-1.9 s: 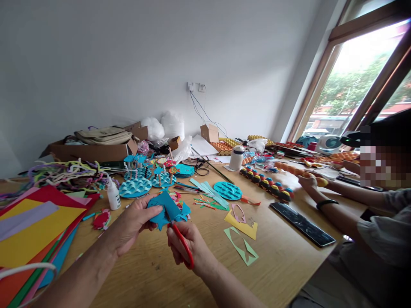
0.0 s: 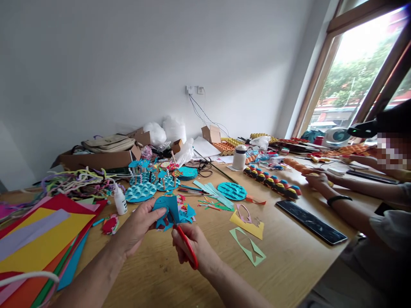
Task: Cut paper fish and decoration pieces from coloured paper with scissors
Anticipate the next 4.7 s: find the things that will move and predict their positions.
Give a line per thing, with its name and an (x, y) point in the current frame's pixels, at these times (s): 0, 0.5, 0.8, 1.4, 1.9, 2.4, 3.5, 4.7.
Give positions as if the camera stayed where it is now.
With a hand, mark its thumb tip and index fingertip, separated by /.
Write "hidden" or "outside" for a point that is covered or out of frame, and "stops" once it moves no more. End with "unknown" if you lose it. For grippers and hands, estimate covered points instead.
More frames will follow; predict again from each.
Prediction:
blue paper fish: (162, 210) (163, 213) (162, 213) (161, 214) (160, 215) (166, 216) stops

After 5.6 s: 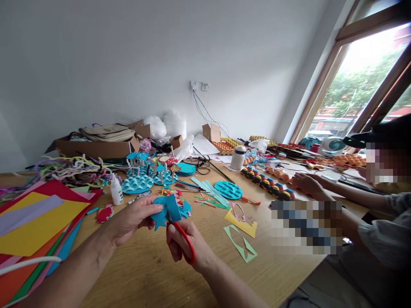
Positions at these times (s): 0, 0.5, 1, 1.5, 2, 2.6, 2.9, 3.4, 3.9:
left hand: (168, 206)/(167, 210) (164, 206)/(165, 208) (167, 205)/(166, 211) (164, 207)/(164, 211) (165, 202)/(166, 201) (162, 201)/(165, 199) (164, 204)/(165, 204) stops

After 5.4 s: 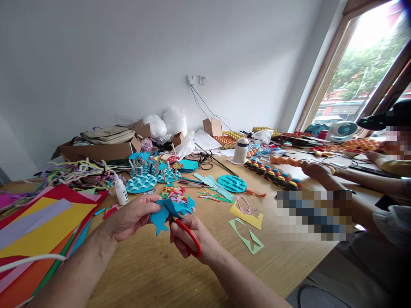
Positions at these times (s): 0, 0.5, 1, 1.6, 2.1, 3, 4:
red-handled scissors: (184, 228) (187, 223) (190, 221) (185, 212) (188, 214) (194, 192) (172, 164)
blue paper fish: (161, 216) (165, 209) (166, 205) (168, 203) (173, 205) (177, 192) (157, 171)
left hand: (165, 206)/(172, 206) (168, 200)/(171, 200) (167, 199)/(168, 199) (170, 197)/(173, 201) (175, 201)/(178, 203) (180, 184)/(178, 188) (160, 165)/(161, 169)
right hand: (173, 223)/(173, 245) (176, 217)/(171, 237) (178, 217)/(186, 233) (174, 208)/(182, 219) (178, 210)/(188, 219) (185, 196)/(189, 195) (158, 167)/(166, 167)

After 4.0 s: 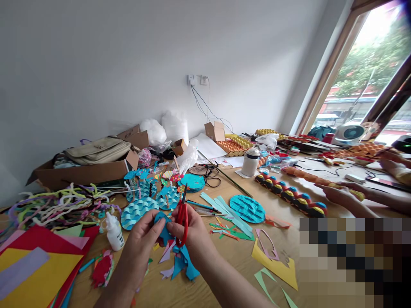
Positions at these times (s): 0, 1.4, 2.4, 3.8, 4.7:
red-handled scissors: (183, 214) (185, 220) (186, 220) (178, 242) (176, 252)
blue paper fish: (163, 228) (168, 245) (168, 247) (152, 237) (151, 241)
left hand: (167, 218)/(167, 221) (174, 234)/(171, 241) (170, 234)/(169, 244) (154, 224)/(151, 233) (150, 228)/(154, 227)
right hand: (165, 227)/(174, 217) (172, 238)/(179, 225) (175, 235)/(178, 224) (169, 238)/(180, 245) (172, 249)/(180, 249)

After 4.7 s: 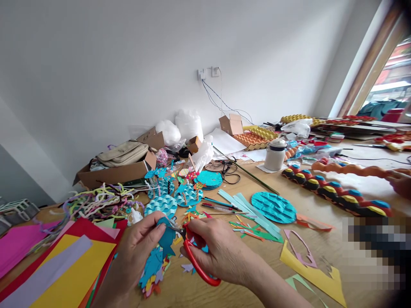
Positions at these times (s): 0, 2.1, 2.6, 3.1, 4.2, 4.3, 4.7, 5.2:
blue paper fish: (166, 236) hidden (168, 239) (170, 242) (166, 247) stops
right hand: (187, 246)/(195, 246) (187, 249)/(195, 250) (186, 247)/(195, 250) (187, 249)/(196, 249) (187, 252)/(198, 253) (188, 252)/(198, 253) (189, 253)/(200, 257) (194, 253)/(204, 257)

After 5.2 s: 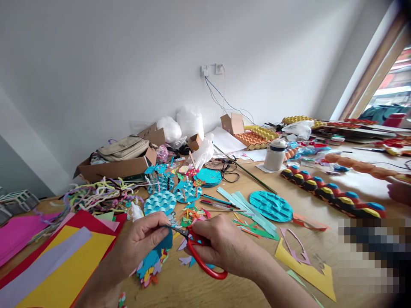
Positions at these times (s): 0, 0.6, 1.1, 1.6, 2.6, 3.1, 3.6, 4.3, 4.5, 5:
red-handled scissors: (193, 244) (205, 224) (193, 223) (200, 214) (212, 203) (202, 213) (197, 222) (191, 242) stops
blue paper fish: (164, 240) (164, 237) (175, 242) (181, 227) (183, 208) (168, 216) (158, 210) (155, 207) stops
left hand: (169, 227)/(170, 240) (170, 223)/(170, 230) (182, 224)/(180, 229) (180, 218)/(180, 226) (173, 212)/(179, 217) (179, 220)/(175, 236) (173, 215)/(172, 229) (172, 210)/(173, 212) stops
right hand: (192, 246)/(202, 250) (192, 227)/(205, 231) (179, 244)/(185, 227) (186, 227)/(193, 216) (197, 209)/(203, 204) (187, 221)/(194, 214) (184, 222)/(191, 229) (182, 243)/(191, 251) stops

